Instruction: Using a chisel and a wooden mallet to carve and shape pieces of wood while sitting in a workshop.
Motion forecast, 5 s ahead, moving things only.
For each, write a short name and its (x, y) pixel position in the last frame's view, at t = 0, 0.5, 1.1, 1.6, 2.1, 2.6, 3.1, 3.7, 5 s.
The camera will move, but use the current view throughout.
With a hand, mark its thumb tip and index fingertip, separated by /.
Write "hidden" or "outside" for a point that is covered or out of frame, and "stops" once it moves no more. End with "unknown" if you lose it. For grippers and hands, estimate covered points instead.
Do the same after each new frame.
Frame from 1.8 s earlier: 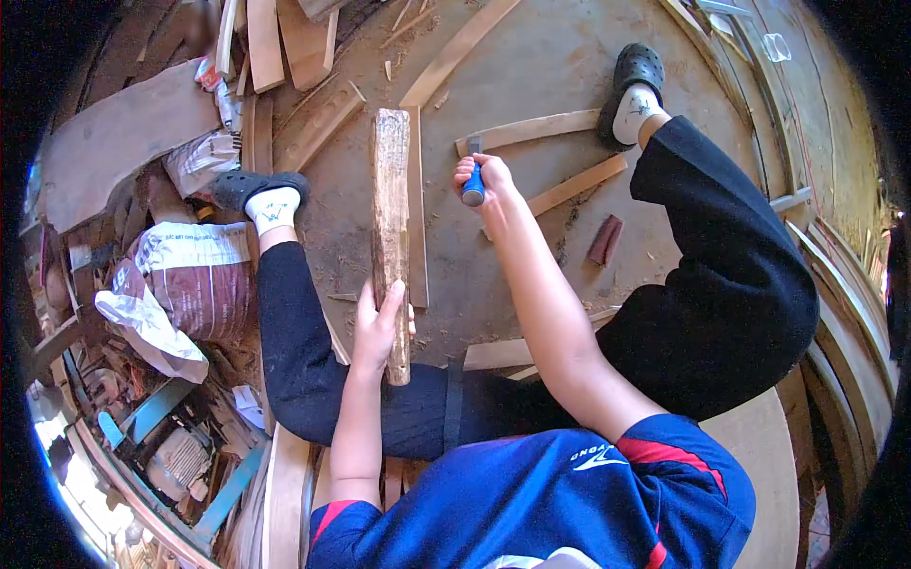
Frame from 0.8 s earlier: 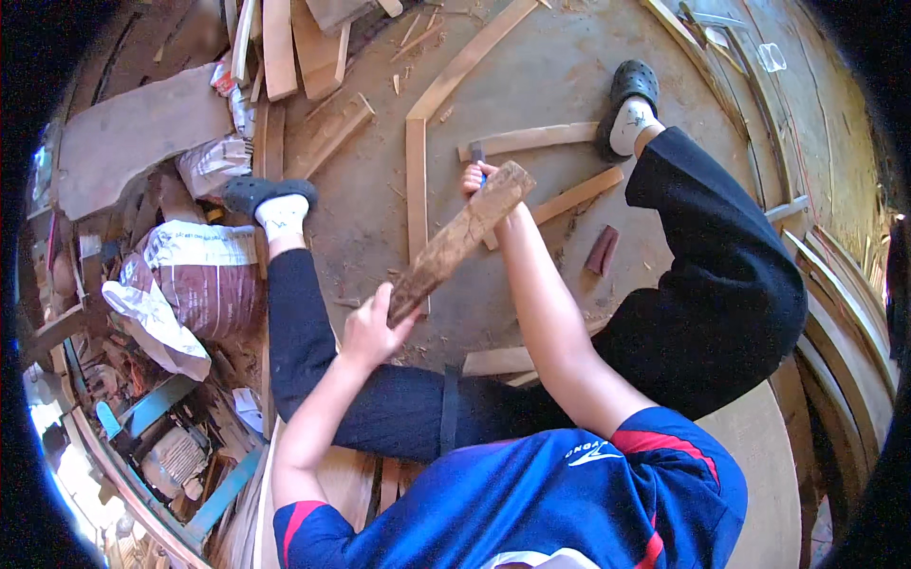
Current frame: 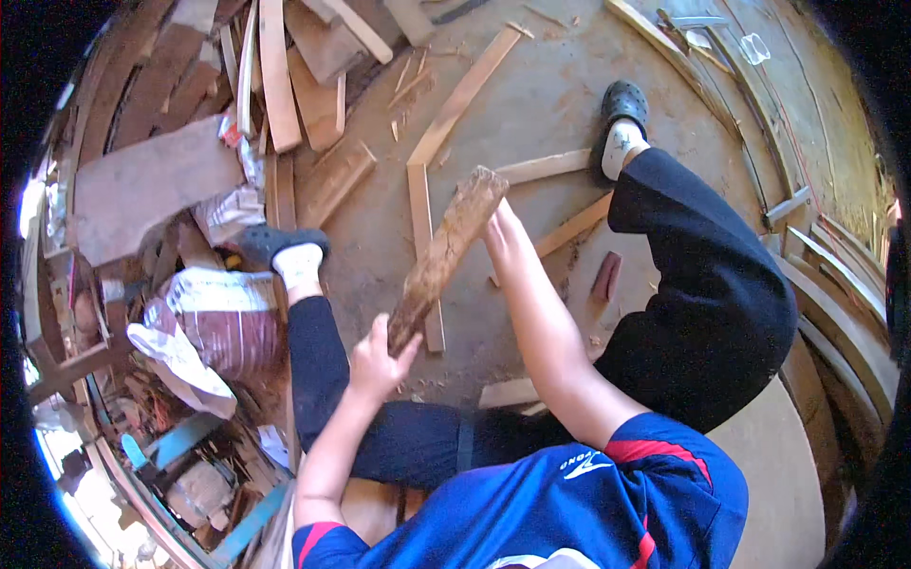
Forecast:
wooden club mallet: (444, 259) (422, 273) (429, 251) (444, 261) (392, 264) (405, 271) (408, 275) (465, 238) (410, 276)
blue-handled chisel: (470, 198) (463, 196) hidden hidden (476, 223) (495, 213) (500, 210) (505, 203) (497, 204)
left hand: (419, 340)/(388, 314) (426, 339)/(395, 314) (427, 341)/(394, 320) (429, 338)/(404, 325) (413, 346)/(394, 336) (425, 348)/(412, 345) (429, 350)/(415, 343) (454, 320)/(426, 301) (436, 344)/(420, 340)
right hand: (469, 174)/(460, 177) (467, 176)/(446, 173) (454, 168)/(446, 163) (458, 176)/(448, 175) (474, 202)/(471, 217) (492, 192)/(492, 201) (495, 185)/(499, 194) (477, 164)/(467, 159) (493, 181)/(495, 191)

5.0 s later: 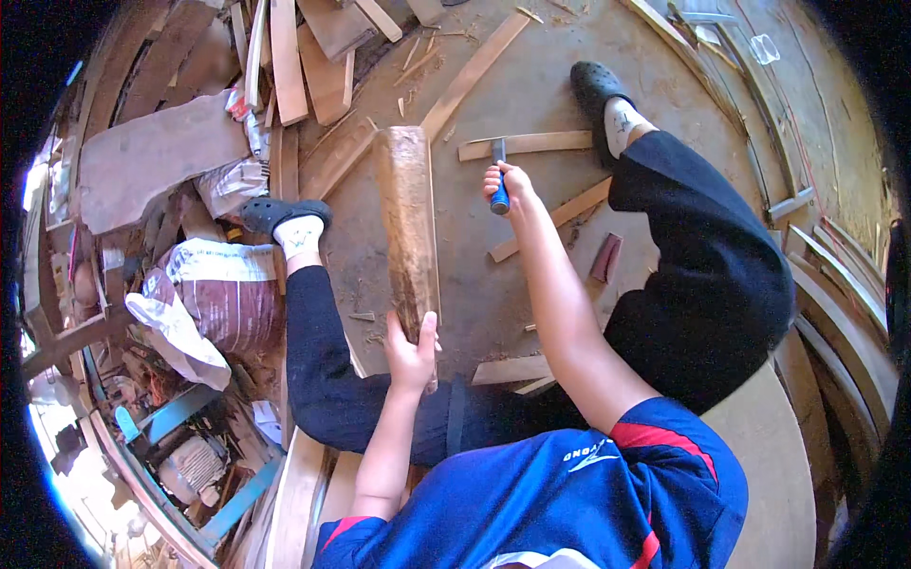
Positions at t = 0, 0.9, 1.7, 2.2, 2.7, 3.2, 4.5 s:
wooden club mallet: (410, 245) (381, 235) (392, 219) (409, 210) (462, 194) (463, 189) (470, 200)
blue-handled chisel: (500, 182) (513, 185) (517, 188) (513, 182) (502, 173) (501, 182) (507, 176)
left hand: (432, 314)/(417, 310) (422, 315)/(413, 313) (421, 314)/(411, 306) (426, 313)/(409, 303) (449, 289)/(426, 277) (440, 308)/(418, 299) (445, 316)/(423, 305)

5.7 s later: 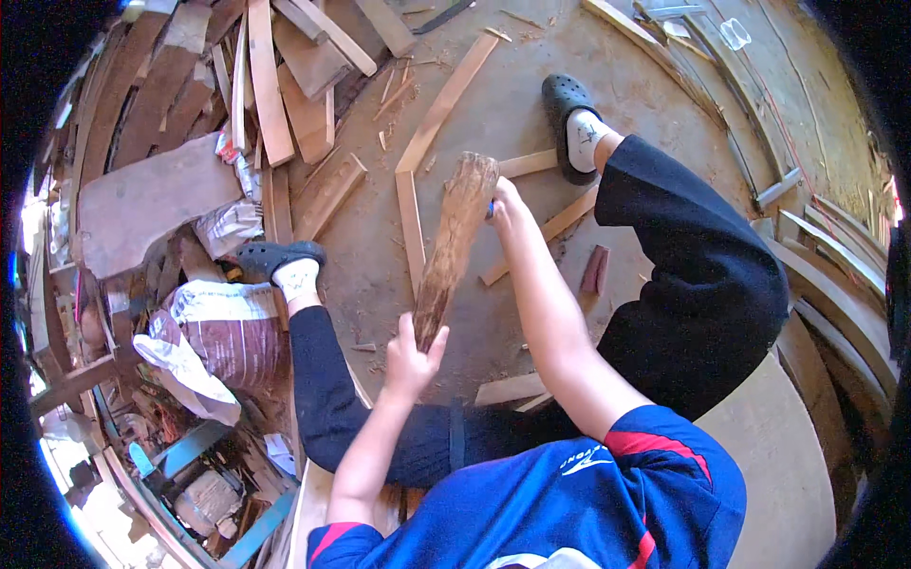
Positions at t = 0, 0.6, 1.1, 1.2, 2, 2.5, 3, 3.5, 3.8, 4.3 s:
wooden club mallet: (453, 249) (412, 277) (441, 255) stops
blue-handled chisel: (491, 208) (484, 188) (531, 148) (532, 146) (531, 152) (530, 152) (531, 150) (543, 163) (525, 206) (500, 212)
left hand: (446, 330)/(418, 314) (442, 295)/(428, 301) (467, 279)/(433, 264) (467, 245)/(446, 233) (487, 179)/(475, 180) (482, 175)/(473, 178) (424, 151)/(422, 162) (463, 243)/(429, 241) (498, 244)/(477, 220) (514, 224)/(503, 201)
right hand: (475, 170)/(468, 174) (482, 161)/(479, 179) (531, 171)/(538, 159) (535, 168)/(540, 152) (538, 183)/(541, 158) (537, 182)/(540, 157) (536, 178)/(540, 154) (531, 178)/(545, 171) (524, 190)/(518, 191) (507, 194)/(505, 201)

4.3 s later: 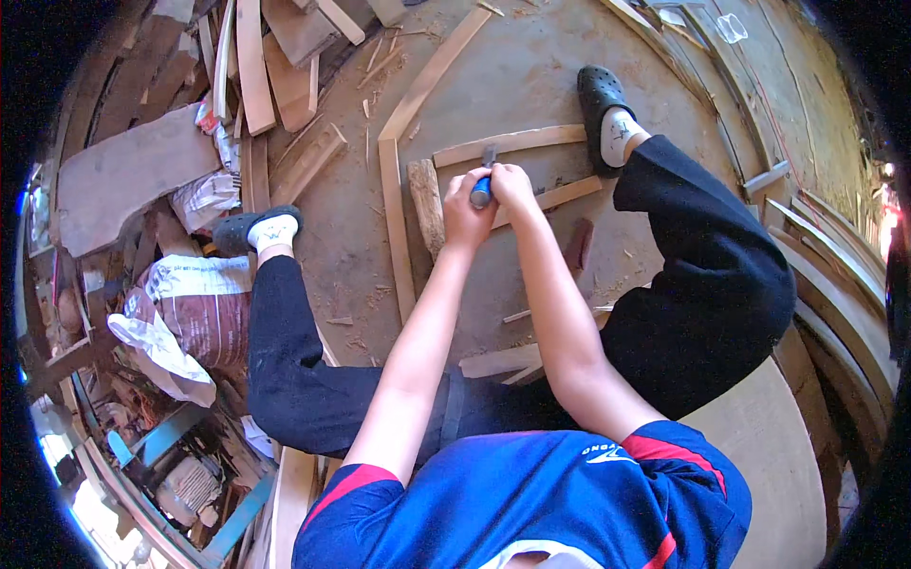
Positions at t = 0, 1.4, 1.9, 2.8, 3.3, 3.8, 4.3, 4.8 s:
blue-handled chisel: (484, 181) (455, 162) (462, 161) (477, 184) (482, 186) (487, 180) (493, 178) (496, 176)
left hand: (498, 192)/(487, 168) (468, 149)/(462, 149) (475, 152)/(469, 152) (486, 191)/(473, 177) (494, 194)/(479, 177) (499, 184)/(484, 169) (505, 183)/(487, 166) (450, 228)/(417, 218)
right hand: (492, 163)/(489, 171) (664, 53)/(665, 56) (650, 49)/(652, 47) (523, 122)/(524, 134) (482, 157)/(461, 163) (486, 156)/(466, 164) stops

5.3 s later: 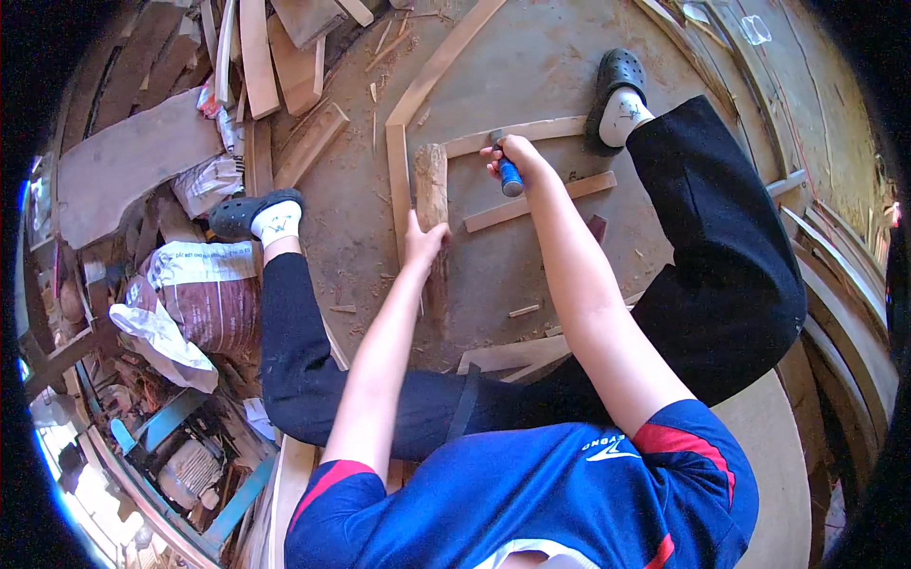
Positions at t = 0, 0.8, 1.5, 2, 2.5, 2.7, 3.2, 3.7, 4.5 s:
wooden club mallet: (433, 220) (472, 228) (473, 233) (426, 152) (444, 170) (444, 172) (444, 172) (448, 176) (505, 239)
blue-handled chisel: (507, 166) (502, 157) (508, 163) (524, 179) (529, 180) (523, 176) (523, 177) (523, 166) (520, 155)
left hand: (451, 227)/(422, 210) (463, 263)/(442, 225) (471, 267)/(449, 233) (438, 182)/(413, 145) (446, 208)/(429, 164) (448, 207)/(429, 164) (450, 207)/(429, 167) (459, 215)/(433, 165) (491, 271)/(481, 216)
right hand: (497, 142)/(484, 151) (494, 145)/(482, 145) (503, 148)/(489, 157) (515, 155)/(500, 162) (518, 157)/(506, 165) (511, 152)/(500, 161) (508, 152)/(501, 158) (503, 143)/(496, 148) (505, 145)/(501, 141)

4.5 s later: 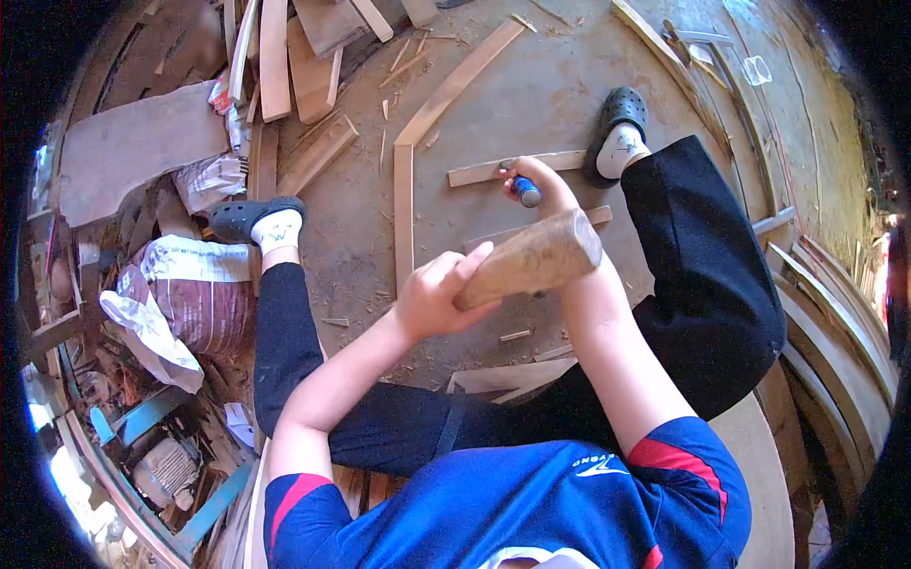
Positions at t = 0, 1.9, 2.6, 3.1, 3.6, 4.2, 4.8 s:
wooden club mallet: (512, 267) (449, 246) (423, 279) (433, 282) (437, 284) (437, 284) (515, 244)
blue-handled chisel: (522, 185) (516, 212) (539, 193) (532, 194) (533, 197) (534, 194) (523, 177)
left hand: (491, 295)/(487, 243) (455, 279)/(433, 234) (427, 271)/(441, 280) (435, 281)/(449, 275) (438, 286)/(451, 278) (436, 287)/(450, 280) (485, 295)/(463, 231)
right hand: (508, 174)/(505, 170) (510, 183)/(506, 184) (537, 169)/(548, 181) (531, 172)/(542, 185) (532, 174)/(542, 186) (531, 171)/(543, 184) (530, 162)/(534, 170)

